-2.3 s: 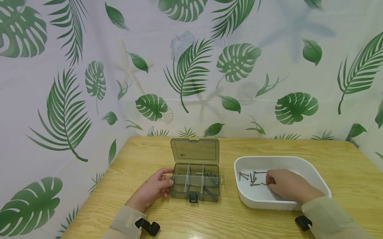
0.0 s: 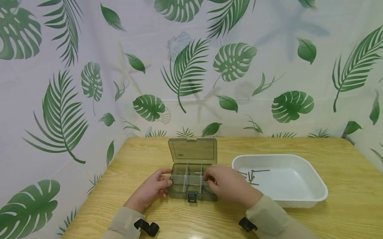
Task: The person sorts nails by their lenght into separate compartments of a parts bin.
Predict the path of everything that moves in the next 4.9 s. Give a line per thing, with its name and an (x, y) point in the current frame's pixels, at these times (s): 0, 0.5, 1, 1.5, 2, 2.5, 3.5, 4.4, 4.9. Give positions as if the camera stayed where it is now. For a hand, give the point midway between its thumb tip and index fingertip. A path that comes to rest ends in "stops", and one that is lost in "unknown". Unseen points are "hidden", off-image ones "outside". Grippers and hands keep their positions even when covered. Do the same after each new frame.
long metal nail: (262, 171) (262, 171) (262, 171) (262, 171) (262, 171) (259, 174) (259, 178) (225, 172) (210, 168)
right hand: (211, 175) (202, 177) (223, 171) (243, 170) (262, 173) (264, 175) (263, 175) (228, 166) (214, 163)

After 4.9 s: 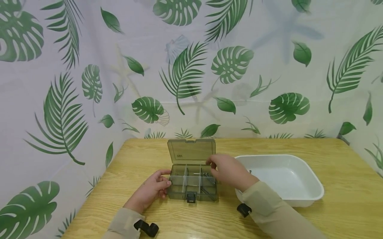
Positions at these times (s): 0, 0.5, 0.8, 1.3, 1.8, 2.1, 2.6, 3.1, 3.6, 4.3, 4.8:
short metal nail: (252, 184) (252, 184) (252, 184) (252, 184) (252, 184) (251, 186) (252, 183) (243, 177) (224, 172) (202, 170) hidden
right hand: (213, 163) (219, 165) (228, 165) (243, 168) (254, 179) (255, 183) (256, 178) (245, 171) (229, 167) (208, 165) (206, 166)

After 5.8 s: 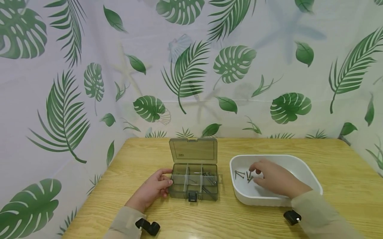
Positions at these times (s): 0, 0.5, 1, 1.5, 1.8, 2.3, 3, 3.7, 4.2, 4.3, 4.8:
short metal nail: (250, 180) (250, 180) (254, 187) (253, 179) (245, 176) (224, 173) (198, 169) hidden hidden hidden hidden
right hand: (252, 171) (255, 179) (259, 181) (254, 175) (249, 172) (230, 170) (206, 165) (209, 164) (230, 163) (234, 163) (253, 171)

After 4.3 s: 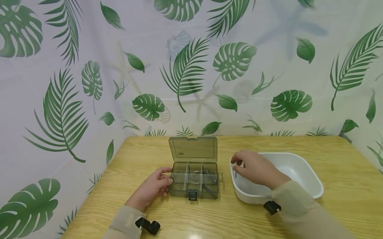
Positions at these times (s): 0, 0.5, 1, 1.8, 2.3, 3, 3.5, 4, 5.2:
short metal nail: (250, 172) (250, 172) (250, 172) (254, 186) (250, 180) (227, 174) (205, 174) hidden hidden
right hand: (235, 162) (253, 170) (254, 172) (258, 180) (255, 174) (233, 170) (214, 172) (202, 174) (235, 164)

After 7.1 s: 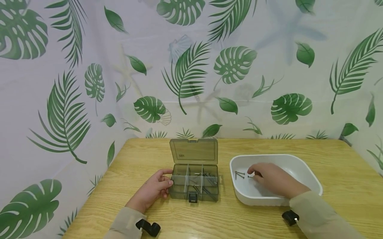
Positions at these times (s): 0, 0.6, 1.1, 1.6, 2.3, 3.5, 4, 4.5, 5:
short metal nail: (251, 177) (232, 176) (206, 176) hidden hidden hidden hidden hidden hidden
short metal nail: (241, 175) (241, 175) (241, 175) (241, 175) (241, 175) (241, 175) (240, 176) (247, 186) (247, 181)
right hand: (250, 172) (234, 170) (212, 172) (193, 174) (191, 173) (242, 170) (244, 176) (250, 181) (248, 176)

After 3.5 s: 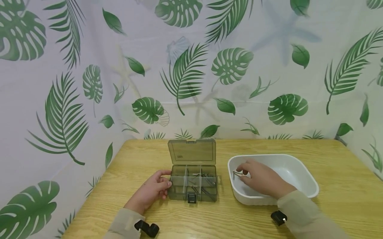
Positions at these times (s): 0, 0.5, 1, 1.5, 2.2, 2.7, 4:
short metal nail: (238, 175) (238, 176) (245, 186) (245, 180) (228, 170) (202, 168) hidden
right hand: (240, 170) (242, 176) (248, 181) (246, 176) (229, 165) (208, 165) (191, 163)

